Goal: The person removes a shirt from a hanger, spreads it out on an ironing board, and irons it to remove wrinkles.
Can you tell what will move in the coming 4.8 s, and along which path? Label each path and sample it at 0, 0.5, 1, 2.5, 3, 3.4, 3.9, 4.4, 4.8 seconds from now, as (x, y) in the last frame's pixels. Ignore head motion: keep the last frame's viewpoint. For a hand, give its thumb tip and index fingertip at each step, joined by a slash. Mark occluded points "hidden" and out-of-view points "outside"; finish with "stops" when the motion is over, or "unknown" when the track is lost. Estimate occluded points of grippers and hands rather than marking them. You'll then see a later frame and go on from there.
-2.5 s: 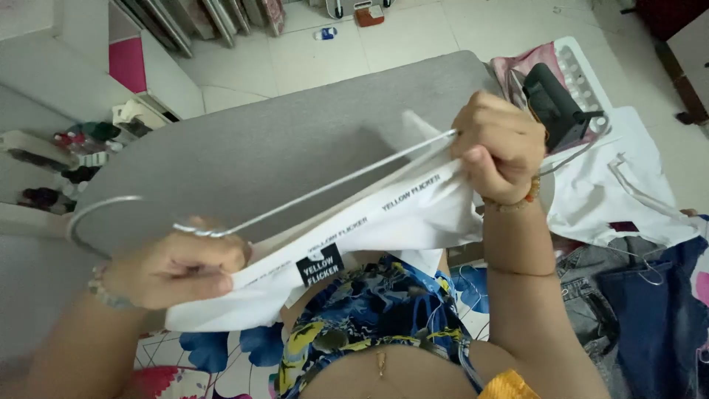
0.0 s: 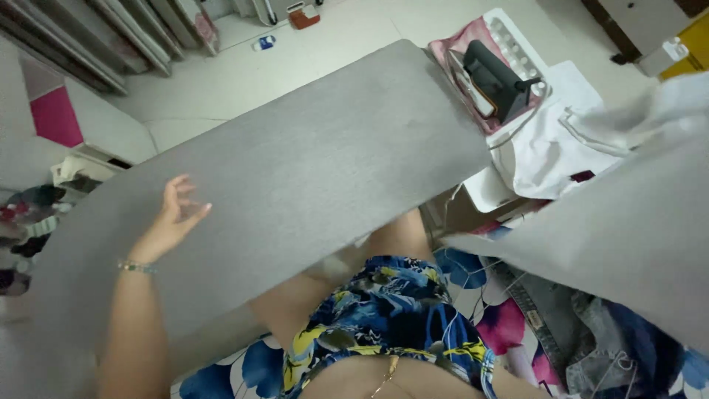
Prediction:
white shirt: hidden hidden (620, 214) (565, 176) stops
blue-gray polo shirt with pink trim: hidden hidden hidden hidden (574, 315) (540, 305) (444, 278) (283, 245) (254, 223)
left hand: (208, 204)/(186, 177) (207, 208)/(192, 196) (193, 216)/(182, 201) (198, 221)/(179, 208) (221, 220)/(198, 207) (228, 220)/(205, 208) (355, 271)/(352, 220) (222, 208)/(245, 196) (213, 208)/(240, 197)

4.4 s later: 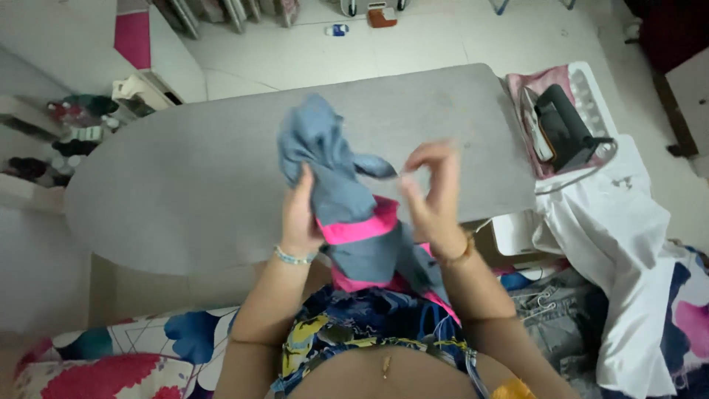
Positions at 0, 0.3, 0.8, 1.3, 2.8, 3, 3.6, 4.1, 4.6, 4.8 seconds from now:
blue-gray polo shirt with pink trim: (349, 211) (333, 182) (330, 141) (309, 171) (315, 196) (305, 207) (323, 175) (327, 176) (331, 154) (327, 171)
left hand: (311, 159)/(326, 156) (307, 156)/(318, 156) (198, 120)/(198, 100) (219, 141)/(212, 152) (45, 207)/(44, 198) (14, 204)/(26, 182) (218, 155)/(207, 158) (245, 137)/(235, 147) (234, 77)/(230, 81) (231, 108)/(221, 113)
right hand: (391, 178)/(403, 160) (336, 214)/(359, 180) (438, 79)/(437, 55) (358, 164)/(383, 161) (581, 91)/(571, 67) (577, 67)/(576, 45) (431, 114)/(426, 108) (428, 126)/(428, 121) (453, 69)/(456, 66) (431, 109)/(451, 98)

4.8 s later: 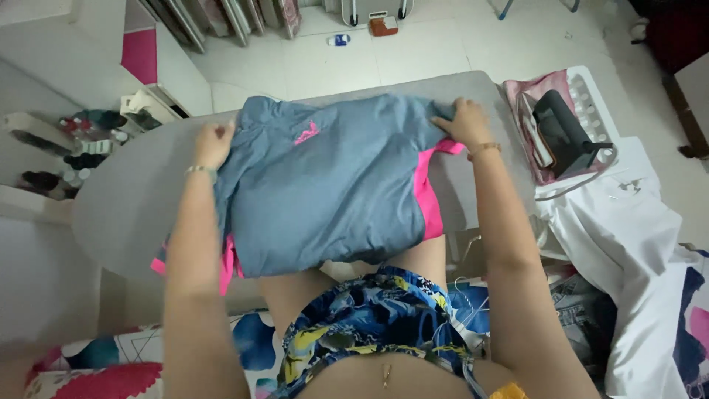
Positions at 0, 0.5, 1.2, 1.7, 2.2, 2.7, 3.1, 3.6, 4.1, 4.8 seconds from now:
blue-gray polo shirt with pink trim: (330, 183) (329, 177) (325, 184) (322, 190) (328, 215) (320, 197) (326, 189) (327, 188) (319, 184) (322, 190)
left hand: (232, 122)/(222, 127) (178, 179)/(172, 179) (133, 198)/(120, 190) (249, 271)/(248, 277) (241, 306)/(241, 324) (230, 183)/(215, 178) (242, 127)/(239, 129) (269, 126)/(252, 97) (258, 109)/(250, 101) (248, 130)/(246, 122)
right hand: (436, 119)/(456, 107) (492, 92)/(500, 88) (458, 201)/(462, 202) (447, 236)/(445, 240) (462, 276)/(462, 277) (394, 162)/(402, 153) (378, 120)/(381, 110) (349, 114)/(352, 99) (341, 91)/(354, 86) (358, 114)/(350, 102)

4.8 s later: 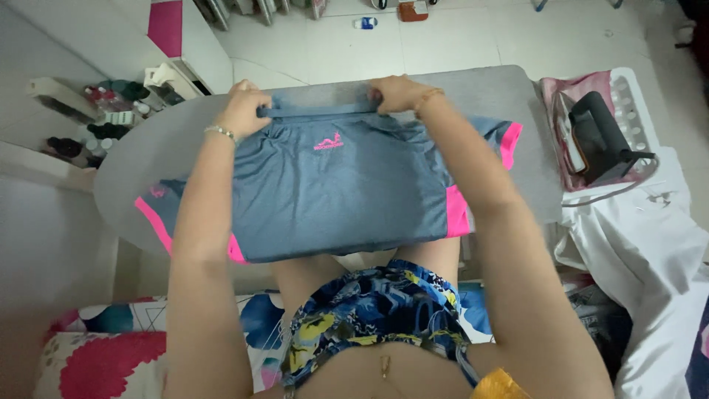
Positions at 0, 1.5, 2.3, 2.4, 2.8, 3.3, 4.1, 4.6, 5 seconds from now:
blue-gray polo shirt with pink trim: (338, 186) (339, 200) (336, 186) (338, 183) (337, 192) (342, 187) (352, 180) (356, 180) (364, 177)
left hand: (268, 120)/(267, 111) (291, 124)/(284, 111) (273, 114)/(263, 116) (276, 115)/(265, 110) (320, 119)/(332, 99) (387, 107)/(382, 112) (422, 110)/(416, 99) (499, 124)/(494, 112) (516, 114)/(512, 110)
right hand: (381, 112)/(373, 99) (371, 106)/(371, 106) (380, 95)/(382, 103) (381, 89)/(379, 91) (441, 131)/(448, 111) (471, 137)/(485, 121) (509, 150)/(526, 152) (513, 157)/(518, 169) (524, 149)/(526, 161)

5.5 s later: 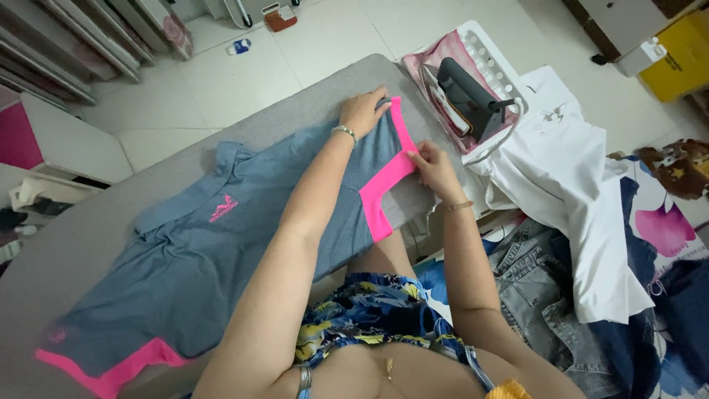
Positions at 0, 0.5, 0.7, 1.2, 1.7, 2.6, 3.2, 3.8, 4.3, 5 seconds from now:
dark clothes iron: (468, 100) (468, 100) (468, 100) (468, 100) (468, 100) (468, 100) (457, 82) (350, 153) (347, 145) (352, 141)
left hand: (387, 103)/(382, 101) (381, 100)/(375, 94) (323, 110)/(317, 110) (303, 135)/(293, 135) (364, 171)/(359, 143) (316, 165)/(301, 138) (297, 154)/(288, 138) stops
right hand: (409, 153)/(412, 157) (418, 162)/(427, 146) (378, 157)/(379, 134) (368, 137)/(372, 110) (372, 128)/(375, 104) (398, 119)/(397, 99) (454, 68)/(477, 66) (339, 148)/(363, 137) (336, 139)/(361, 131) (343, 134)/(368, 127)

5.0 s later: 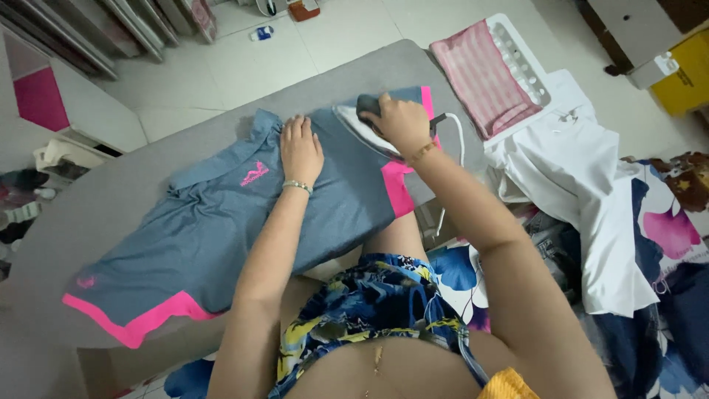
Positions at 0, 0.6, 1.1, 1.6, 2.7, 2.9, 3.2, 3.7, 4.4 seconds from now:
dark clothes iron: (372, 124) (411, 129) (448, 108) (399, 126) (382, 114) (410, 108) (450, 111) (389, 136) (427, 112)
left hand: (314, 133)/(309, 119) (315, 134)/(310, 120) (316, 133)/(310, 121) (316, 136)/(310, 122) (315, 137)/(309, 122) (314, 136)/(308, 122) (313, 138)/(306, 122) (314, 136)/(308, 121) (364, 163)/(368, 139)
right hand: (364, 117)/(389, 111) (407, 120)/(431, 119) (443, 98)/(467, 97) (392, 118)/(416, 117) (375, 105)/(398, 101) (404, 94)/(427, 94) (448, 92)/(470, 96) (385, 132)/(410, 129) (424, 107)/(448, 106)

